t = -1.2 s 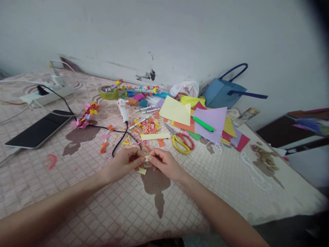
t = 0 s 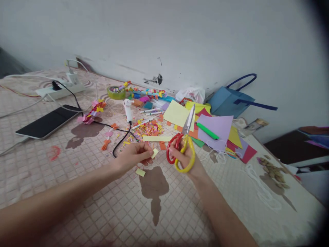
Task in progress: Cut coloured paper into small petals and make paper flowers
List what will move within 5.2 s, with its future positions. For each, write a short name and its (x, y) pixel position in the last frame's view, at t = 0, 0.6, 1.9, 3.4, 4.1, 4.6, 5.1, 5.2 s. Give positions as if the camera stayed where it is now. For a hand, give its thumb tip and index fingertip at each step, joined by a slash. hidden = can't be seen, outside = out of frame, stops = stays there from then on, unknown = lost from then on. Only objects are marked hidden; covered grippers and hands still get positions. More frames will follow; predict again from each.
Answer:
scissors with red and yellow handles: (184, 139) (170, 145) (171, 145) (160, 157) stops
small pale yellow paper piece: (155, 153) (154, 158) (156, 156) (146, 130) stops
left hand: (156, 153)/(151, 155) (155, 156)/(151, 160) (159, 154)/(153, 157) (146, 129)/(143, 133) stops
right hand: (171, 148)/(174, 147) (156, 154)/(163, 152) (160, 151)/(166, 149) (154, 161)/(157, 162) (151, 162)/(157, 165) stops

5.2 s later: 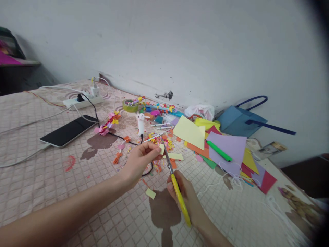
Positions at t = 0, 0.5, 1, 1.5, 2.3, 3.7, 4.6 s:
right hand: (165, 182)/(172, 188) (166, 181)/(172, 187) (165, 182)/(172, 189) (165, 183)/(172, 189) (169, 184)/(173, 190) (169, 183)/(174, 190) (172, 181)/(174, 188)

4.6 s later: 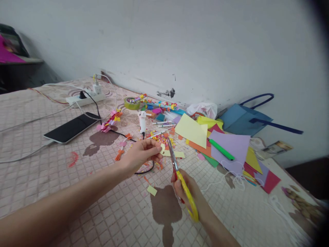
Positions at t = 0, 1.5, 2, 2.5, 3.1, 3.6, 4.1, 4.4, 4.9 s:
scissors with red and yellow handles: (178, 176) (188, 170) (192, 169) (193, 168) (181, 176) (176, 178) stops
small pale yellow paper piece: (162, 149) (176, 183) (173, 179) (173, 178) (165, 153) (161, 146) stops
left hand: (164, 148)/(161, 149) (171, 181)/(178, 186) (178, 180)/(170, 182) (175, 179)/(169, 182) (167, 152)/(162, 156) (163, 146)/(159, 150) stops
right hand: (174, 179)/(175, 185) (177, 176)/(179, 178) (177, 175)/(181, 176) (177, 171)/(183, 174) (175, 178)/(175, 186) (168, 183)/(173, 188) stops

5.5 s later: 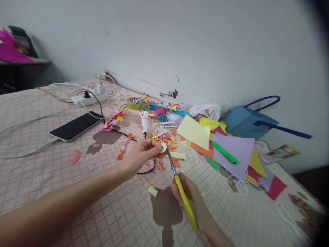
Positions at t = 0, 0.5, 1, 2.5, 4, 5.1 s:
scissors with red and yellow handles: (177, 180) (177, 180) (180, 177) (180, 179) (177, 179) (192, 171)
small pale yellow paper piece: (163, 148) (163, 146) (165, 152) (167, 155) (164, 149) (175, 187)
left hand: (165, 147)/(161, 150) (164, 145)/(160, 148) (167, 150)/(163, 153) (169, 155)/(165, 158) (166, 149)/(163, 153) (175, 181)/(179, 189)
right hand: (169, 184)/(177, 191) (167, 184)/(175, 191) (177, 179)/(175, 189) (173, 180)/(175, 188) (170, 182)/(175, 190) (179, 179)/(180, 177)

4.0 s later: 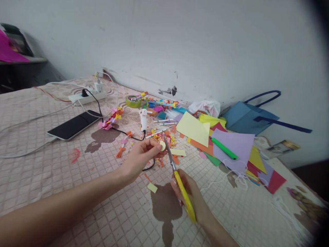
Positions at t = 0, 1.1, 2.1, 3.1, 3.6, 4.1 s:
scissors with red and yellow handles: (176, 175) (191, 167) (191, 165) (187, 168) (177, 176) (178, 177)
small pale yellow paper piece: (162, 145) (174, 183) (174, 175) (169, 160) (163, 145) (163, 145)
left hand: (164, 146)/(161, 150) (174, 178)/(178, 185) (176, 176)/(170, 177) (170, 159)/(165, 162) (162, 144)/(159, 148) (163, 144)/(160, 148)
right hand: (169, 179)/(175, 186) (178, 176)/(179, 174) (176, 173)/(181, 173) (178, 172)/(178, 177) (169, 182)/(175, 186) (170, 182)/(176, 185)

